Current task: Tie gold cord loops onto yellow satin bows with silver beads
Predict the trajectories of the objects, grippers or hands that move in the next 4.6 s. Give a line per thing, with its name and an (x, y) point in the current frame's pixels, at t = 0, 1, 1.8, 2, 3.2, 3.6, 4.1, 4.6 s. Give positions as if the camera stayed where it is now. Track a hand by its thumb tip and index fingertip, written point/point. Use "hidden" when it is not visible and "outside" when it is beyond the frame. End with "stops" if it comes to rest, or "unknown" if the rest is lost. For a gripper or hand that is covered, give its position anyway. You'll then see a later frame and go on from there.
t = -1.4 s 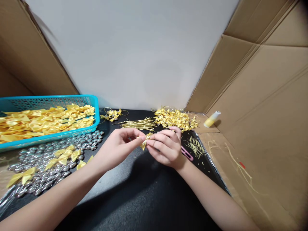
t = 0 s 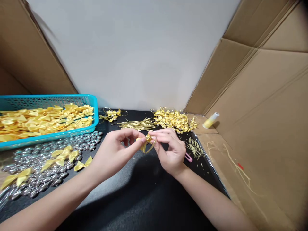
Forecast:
yellow satin bow with gold cord loop: (147, 141) (147, 142) (147, 143) (147, 142) (147, 146) (147, 148) stops
left hand: (146, 139)/(144, 145) (145, 139)/(143, 145) (145, 141)/(144, 145) (144, 140)/(143, 143) (143, 141)/(142, 148) (143, 142)/(141, 148) stops

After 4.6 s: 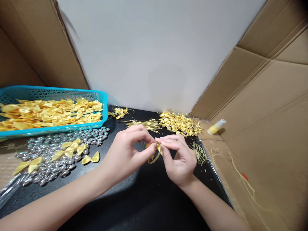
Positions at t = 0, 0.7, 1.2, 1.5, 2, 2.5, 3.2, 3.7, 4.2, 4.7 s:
yellow satin bow with gold cord loop: (155, 150) (158, 146) (160, 158) (160, 163) (158, 162) (157, 159) (159, 160) (160, 162) (161, 161) (158, 153)
left hand: (153, 143)/(151, 150) (153, 140)/(153, 147) (159, 151)/(156, 157) (160, 155)/(156, 161) (159, 154)/(153, 160) (157, 150)/(150, 157) (160, 153)/(157, 158) (161, 153)/(156, 161) (160, 151)/(153, 161) (158, 144)/(152, 152)
right hand: (162, 145)/(159, 146) (157, 150)/(158, 137) (163, 149)/(162, 151) (164, 152)/(166, 157) (165, 148)/(167, 152) (174, 136)/(176, 140) (163, 154)/(166, 157) (164, 159)/(169, 161) (187, 158)/(186, 157) (167, 147)/(181, 144)

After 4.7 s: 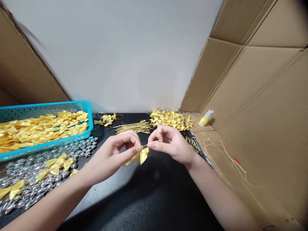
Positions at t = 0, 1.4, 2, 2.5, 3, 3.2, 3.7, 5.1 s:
yellow satin bow with gold cord loop: (142, 155) (142, 155) (146, 151) (142, 137) (150, 160) (154, 164) (160, 168) (147, 157)
left hand: (141, 146)/(137, 155) (140, 146)/(138, 155) (144, 150)/(136, 163) (146, 146)/(145, 149) (147, 154)/(145, 136) (153, 161)/(154, 146) (151, 164)/(156, 164) (136, 154)/(140, 157)
right hand: (148, 148)/(164, 142) (153, 148)/(174, 148) (149, 153)/(168, 155) (150, 151)/(168, 157) (153, 151)/(171, 157) (149, 152)/(166, 157) (150, 152)/(159, 158) (146, 155)/(154, 162)

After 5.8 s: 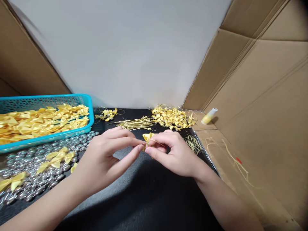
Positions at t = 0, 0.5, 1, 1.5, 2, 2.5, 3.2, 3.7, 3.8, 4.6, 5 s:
yellow satin bow with gold cord loop: (148, 139) (149, 138) (148, 144) (151, 147) (156, 148) (160, 154) (157, 151) (157, 152) (157, 151) (159, 163) (160, 152)
left hand: (141, 147)/(144, 150) (143, 151)/(145, 151) (146, 149)/(148, 144) (146, 149)/(146, 149) (144, 147)/(143, 154) (144, 147)/(145, 156) (147, 150)/(149, 153) (149, 153)/(152, 148) (149, 154)/(152, 148) (149, 152)/(150, 164) (149, 156)/(149, 162)
right hand: (147, 150)/(153, 156) (146, 150)/(148, 155) (150, 147)/(151, 150) (148, 147)/(151, 152) (150, 144)/(147, 149) (149, 146)/(149, 154) (152, 144)/(152, 151) (151, 143)/(152, 150) (151, 143)/(152, 151) (154, 146)/(154, 153) (152, 149)/(152, 156)

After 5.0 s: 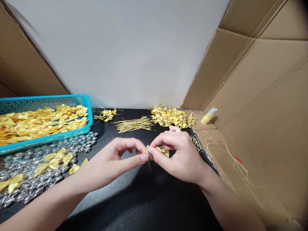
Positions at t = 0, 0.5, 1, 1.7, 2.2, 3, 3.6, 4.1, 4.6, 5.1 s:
yellow satin bow with gold cord loop: (160, 152) (160, 152) (159, 155) (157, 155) (157, 155) (158, 157) (155, 164) (152, 154) stops
left hand: (148, 156)/(148, 162) (148, 156)/(147, 164) (148, 156)/(147, 164) (149, 154)/(150, 146) (149, 155)/(150, 148) (151, 153)/(152, 150) (151, 157)/(153, 156) (149, 145)/(149, 146) (146, 143)/(145, 145) (146, 141)/(146, 145)
right hand: (152, 149)/(152, 156) (152, 150)/(153, 157) (152, 151)/(153, 158) (150, 154)/(152, 159) (152, 153)/(154, 158) (153, 150)/(154, 155) (151, 149)/(153, 155) (152, 142)/(152, 146) (146, 143)/(145, 146) (148, 142)/(152, 147)

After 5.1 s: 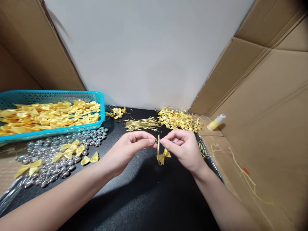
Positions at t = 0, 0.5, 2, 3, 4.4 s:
left hand: (156, 141)/(156, 145) (158, 150)/(157, 152) (151, 145)/(147, 153) (152, 147)/(146, 155) (155, 150)/(147, 157)
right hand: (158, 142)/(162, 147) (158, 145)/(163, 149) (154, 148)/(157, 145) (157, 143)/(156, 144) (156, 144)/(156, 148)

